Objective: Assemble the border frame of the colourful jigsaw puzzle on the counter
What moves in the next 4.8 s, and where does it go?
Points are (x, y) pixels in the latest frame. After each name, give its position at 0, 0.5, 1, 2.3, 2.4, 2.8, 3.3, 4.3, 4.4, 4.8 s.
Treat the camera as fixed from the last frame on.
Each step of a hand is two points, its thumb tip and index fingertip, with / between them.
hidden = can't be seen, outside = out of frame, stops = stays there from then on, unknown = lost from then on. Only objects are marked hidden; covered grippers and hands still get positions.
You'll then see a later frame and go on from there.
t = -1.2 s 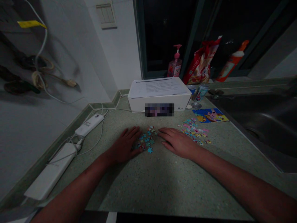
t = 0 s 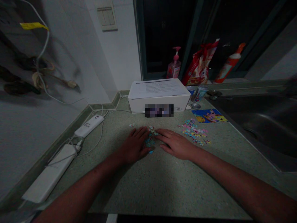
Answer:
pile of mostly blue jigsaw pieces: (150, 140) (151, 140) (151, 140) (145, 140) (145, 140) (142, 140) (142, 140) (142, 140) (142, 140) (145, 139)
left hand: (151, 149)/(151, 132) (159, 152)/(156, 133) (156, 150)/(153, 130) (137, 132)/(138, 127) (138, 133)/(139, 130) (126, 137)/(127, 137) (122, 141)/(123, 143) (126, 140)/(126, 142) (135, 143)/(134, 142) (148, 140)/(147, 141)
right hand: (160, 145)/(153, 137) (164, 135)/(157, 127) (160, 139)/(154, 132) (159, 144)/(152, 139) (159, 144)/(152, 139) (159, 145)/(152, 139) (157, 146)/(149, 141) (156, 153)/(149, 151) stops

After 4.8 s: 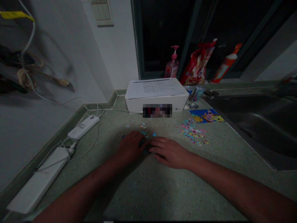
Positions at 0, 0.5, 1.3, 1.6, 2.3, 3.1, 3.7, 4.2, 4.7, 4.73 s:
pile of mostly blue jigsaw pieces: (143, 141) (143, 142) (143, 142) (143, 142) (143, 142) (143, 142) (142, 141) (142, 141) (136, 141) (136, 141)
left hand: (146, 142)/(145, 142) (143, 141)/(143, 140) (140, 138)/(139, 139) (140, 139)/(140, 138) (140, 138)/(138, 137) (137, 137)/(136, 137) (137, 137)/(135, 137) (136, 137)/(138, 139) (148, 147)/(148, 147) (148, 147)/(148, 147)
right hand: (154, 156)/(148, 153) (154, 157)/(148, 155) (155, 148)/(150, 145) (156, 148)/(150, 145) (156, 148)/(150, 145) (156, 148)/(151, 146) (156, 148)/(151, 146) (156, 148)/(150, 146) (154, 151)/(152, 147) (154, 151)/(152, 147)

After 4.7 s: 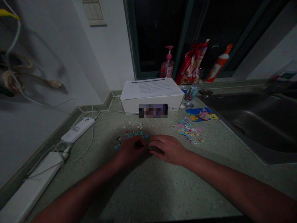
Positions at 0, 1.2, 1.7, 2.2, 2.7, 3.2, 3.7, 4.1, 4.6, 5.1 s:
small multicoloured jigsaw edge piece: (148, 147) (155, 138) stops
left hand: (145, 148)/(145, 148) (144, 146)/(148, 139) (118, 135)/(120, 138) (128, 151)/(124, 150) (114, 135)/(115, 138) (118, 143)/(118, 143) (116, 142)/(118, 142) (143, 146)/(143, 146) (148, 148)/(146, 149) (147, 148)/(147, 148)
right hand: (151, 151)/(149, 147) (157, 140)/(156, 136) (157, 138)/(156, 137) (158, 138)/(156, 137) (158, 138)/(156, 137) (158, 138)/(156, 137) (158, 138)/(155, 136) (151, 150)/(147, 145) (151, 153)/(149, 149) (154, 150)/(151, 147)

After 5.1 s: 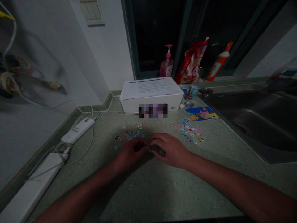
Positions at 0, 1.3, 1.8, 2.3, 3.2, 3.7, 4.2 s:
small blue jigsaw edge piece: (150, 148) (156, 143) stops
right hand: (154, 150)/(151, 147) (160, 143)/(158, 141) (160, 142)/(158, 141) (160, 142)/(157, 141) (159, 143)/(155, 136) (159, 144)/(156, 139) (159, 142)/(157, 140)

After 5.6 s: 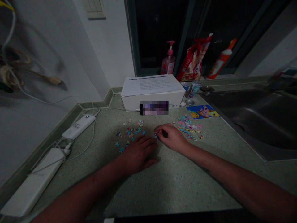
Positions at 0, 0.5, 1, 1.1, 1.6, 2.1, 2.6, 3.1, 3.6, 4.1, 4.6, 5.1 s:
small multicoloured jigsaw edge piece: (155, 133) (154, 135) (152, 139) (152, 139) (152, 140) (154, 141) (155, 141) (154, 137) (155, 135) (156, 137) stops
small blue jigsaw edge piece: (155, 137) (154, 139) (151, 141) (151, 141) (150, 141) (147, 138) (148, 139) (151, 140) (156, 139) stops
left hand: (156, 162)/(158, 148) (152, 149)/(155, 146) (151, 143)/(150, 142) (150, 143)/(150, 141) (148, 144)/(150, 143) (145, 141)/(147, 137) (147, 141)/(148, 139) (149, 143)/(151, 142) (157, 157)/(158, 148) stops
right hand: (159, 134)/(156, 134) (158, 135)/(155, 134) (156, 139)/(153, 140) (155, 139)/(153, 140) (155, 140)/(152, 140) (157, 142)/(154, 142) (157, 140)/(154, 141) (155, 138)/(154, 137) (156, 135)/(154, 134) (157, 138)/(154, 138) (157, 138)/(154, 137) (157, 135)/(153, 135)

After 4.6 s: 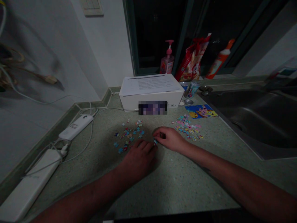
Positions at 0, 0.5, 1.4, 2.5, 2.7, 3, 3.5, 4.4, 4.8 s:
left hand: (155, 158)/(157, 150) (156, 158)/(157, 150) (157, 159)/(158, 151) (156, 158)/(158, 149) (155, 158)/(157, 149) (155, 158)/(157, 148) (155, 158)/(157, 149) (136, 136)/(138, 132) (127, 128)/(129, 128)
right hand: (156, 138)/(153, 138) (156, 135)/(152, 135) (157, 136)/(157, 136) (157, 138)/(153, 137) (157, 139)/(153, 137) (157, 140)/(153, 139) (156, 140)/(153, 139) (157, 141)/(154, 135) (157, 145)/(153, 135)

